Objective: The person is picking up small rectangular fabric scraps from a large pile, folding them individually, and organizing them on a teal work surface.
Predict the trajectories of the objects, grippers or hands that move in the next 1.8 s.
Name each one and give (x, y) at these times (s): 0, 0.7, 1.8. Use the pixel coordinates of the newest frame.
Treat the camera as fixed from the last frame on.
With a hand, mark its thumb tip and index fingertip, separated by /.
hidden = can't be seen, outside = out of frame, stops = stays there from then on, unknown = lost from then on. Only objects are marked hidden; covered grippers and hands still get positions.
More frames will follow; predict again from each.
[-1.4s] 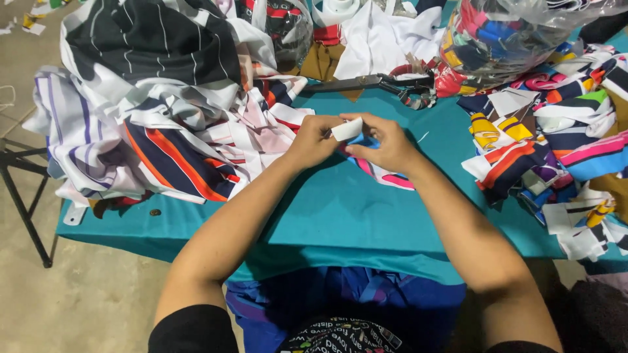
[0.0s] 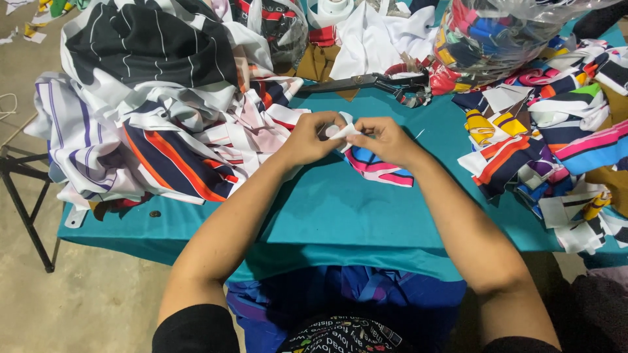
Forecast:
left hand: (346, 136)/(347, 135) (332, 113)/(339, 87) (340, 125)/(336, 121)
right hand: (345, 137)/(354, 145) (362, 117)/(354, 115) (363, 123)/(357, 121)

